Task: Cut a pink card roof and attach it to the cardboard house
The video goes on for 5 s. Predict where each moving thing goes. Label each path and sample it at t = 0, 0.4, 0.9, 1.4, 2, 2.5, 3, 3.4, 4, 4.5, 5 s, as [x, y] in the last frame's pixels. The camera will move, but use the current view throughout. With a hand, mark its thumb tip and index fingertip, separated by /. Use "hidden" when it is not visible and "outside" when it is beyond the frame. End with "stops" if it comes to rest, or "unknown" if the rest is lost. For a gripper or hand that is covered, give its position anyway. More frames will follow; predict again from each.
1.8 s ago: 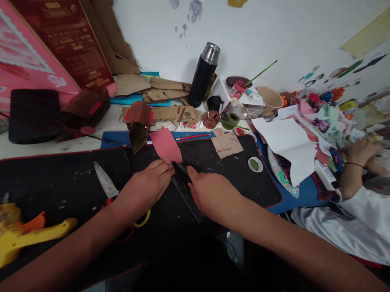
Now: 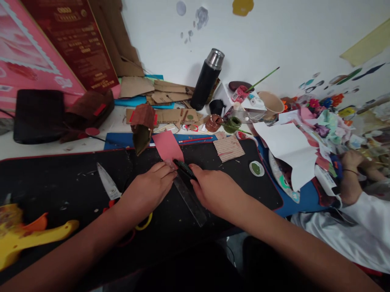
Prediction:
pink card piece with brown printed back: [169, 149] [169, 149] [169, 149] [169, 150] [168, 150] [169, 150] [169, 150] [171, 149] [181, 153] [187, 147] [186, 135]
dark green utility knife: [187, 171] [186, 172] [181, 173] [183, 174] [185, 177] [189, 181] [208, 164] [204, 156] [200, 150] [203, 145] [203, 145]
metal ruler: [190, 200] [190, 199] [185, 198] [186, 202] [187, 202] [189, 201] [197, 196] [203, 199] [204, 195] stops
left hand: [173, 180]/[179, 175] [173, 180]/[179, 175] [172, 181]/[177, 176] [173, 180]/[177, 176] [173, 179]/[177, 175] [173, 179]/[177, 175] [171, 184]/[180, 177] [168, 188]/[179, 178] [167, 154]/[181, 144] [175, 151]/[188, 139] [183, 144]/[185, 118]
right hand: [193, 181]/[190, 168] [193, 182]/[190, 169] [195, 187]/[185, 168] [198, 191]/[188, 171] [203, 196]/[190, 174] [205, 198]/[193, 177] [210, 172]/[205, 159] [209, 163]/[203, 149] [208, 155]/[205, 145] [202, 151]/[196, 155] [208, 128]/[201, 133]

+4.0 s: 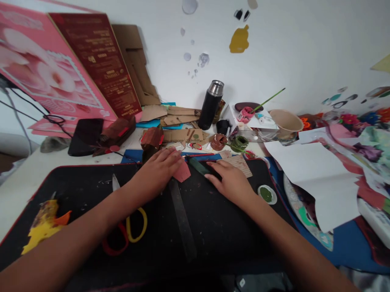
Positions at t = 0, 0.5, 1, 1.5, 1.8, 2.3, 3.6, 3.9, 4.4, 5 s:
pink card piece with brown printed back: [182, 170] [186, 165] [181, 154] [179, 160] [177, 178] [176, 183] [183, 191] stops
dark green utility knife: [200, 168] [213, 174] stops
left hand: [168, 170]/[183, 161] [175, 168]/[188, 157] [179, 162]/[180, 140] [179, 169]/[176, 145] [183, 168]/[182, 168] [184, 167]/[180, 167] [185, 174]/[182, 174] [184, 174]/[178, 173] [183, 172]/[177, 175] [182, 171]/[176, 175]
right hand: [207, 174]/[206, 164] [198, 170]/[194, 173] [202, 149]/[198, 153] [198, 153]/[198, 157] [194, 160]/[194, 164] [186, 167]/[186, 169] [183, 176]/[190, 181] stops

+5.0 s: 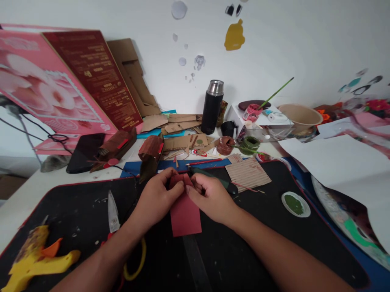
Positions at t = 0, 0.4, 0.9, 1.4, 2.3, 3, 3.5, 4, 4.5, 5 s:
pink card piece with brown printed back: [185, 208] [186, 206] [184, 211] [179, 209] [177, 212] [176, 215] [177, 212] [179, 214] stops
left hand: [186, 182]/[179, 187] [190, 178]/[184, 180] [192, 183]/[185, 190] [191, 181]/[188, 189] [191, 183]/[185, 190] [192, 182]/[186, 189] [191, 181]/[187, 188] stops
right hand: [186, 188]/[197, 194] [186, 183]/[196, 189] [188, 179]/[190, 181] [187, 184]/[190, 184] [184, 187]/[188, 187] [184, 188]/[190, 190] [182, 187]/[190, 189] [184, 187]/[192, 188] stops

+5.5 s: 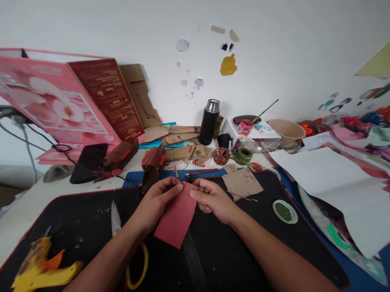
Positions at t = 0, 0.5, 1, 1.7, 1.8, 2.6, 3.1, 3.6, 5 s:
pink card piece with brown printed back: [177, 216] [176, 210] [177, 212] [180, 217] [181, 218] [182, 215] [182, 215] [185, 215] [184, 206]
right hand: [189, 192]/[194, 193] [188, 193]/[193, 193] [189, 193]/[195, 192] [185, 201]/[197, 205] [185, 202]/[197, 206] [185, 201]/[197, 205] [185, 199]/[196, 204] [185, 195]/[194, 200] [186, 191]/[192, 198]

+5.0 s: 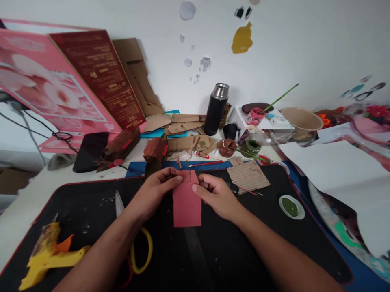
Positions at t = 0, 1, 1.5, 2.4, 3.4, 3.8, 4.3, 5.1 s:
pink card piece with brown printed back: [187, 200] [188, 213] [187, 213] [187, 214] [189, 214] [191, 208] [183, 178] [188, 173]
left hand: [187, 177]/[181, 178] [195, 188]/[187, 190] [195, 187]/[186, 190] [195, 188]/[188, 190] [195, 184]/[189, 190] [196, 189]/[190, 187] [174, 188]/[181, 187] [185, 174]/[185, 169]
right hand: [190, 185]/[196, 191] [188, 189]/[193, 191] [188, 187]/[194, 192] [189, 188]/[194, 192] [189, 187]/[194, 191] [190, 184]/[198, 189] [207, 172]/[198, 179] [197, 180]/[196, 184]

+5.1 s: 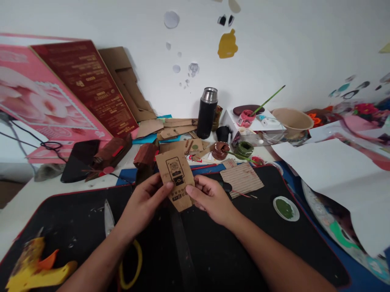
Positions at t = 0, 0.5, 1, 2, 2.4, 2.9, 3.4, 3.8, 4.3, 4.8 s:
pink card piece with brown printed back: [177, 179] [169, 173] [172, 182] [157, 201] [117, 248] [78, 250] [86, 250] [164, 241] [179, 214] [178, 212]
dark green utility knife: [224, 186] [224, 186] [224, 186] [224, 186] [224, 186] [224, 186] [224, 186] [199, 185] [203, 180] [202, 187]
metal ruler: [182, 246] [182, 246] [182, 246] [182, 246] [182, 246] [182, 246] [182, 246] [182, 246] [182, 246] [170, 271]
left hand: [174, 180]/[175, 174] [163, 174]/[165, 167] [163, 183]/[168, 181] [156, 190]/[164, 182] [122, 231]/[134, 226] [89, 232]/[103, 225] [95, 225]/[107, 226] [163, 223]/[173, 228] [185, 239]/[194, 207] [180, 237]/[188, 197]
right hand: [185, 187]/[186, 190] [186, 185]/[190, 191] [193, 179]/[193, 191] [192, 179]/[193, 188] [165, 224]/[168, 218] [171, 220]/[174, 214] [170, 200]/[175, 202] [206, 186]/[207, 183] [207, 188]/[210, 180] [206, 196]/[211, 194]

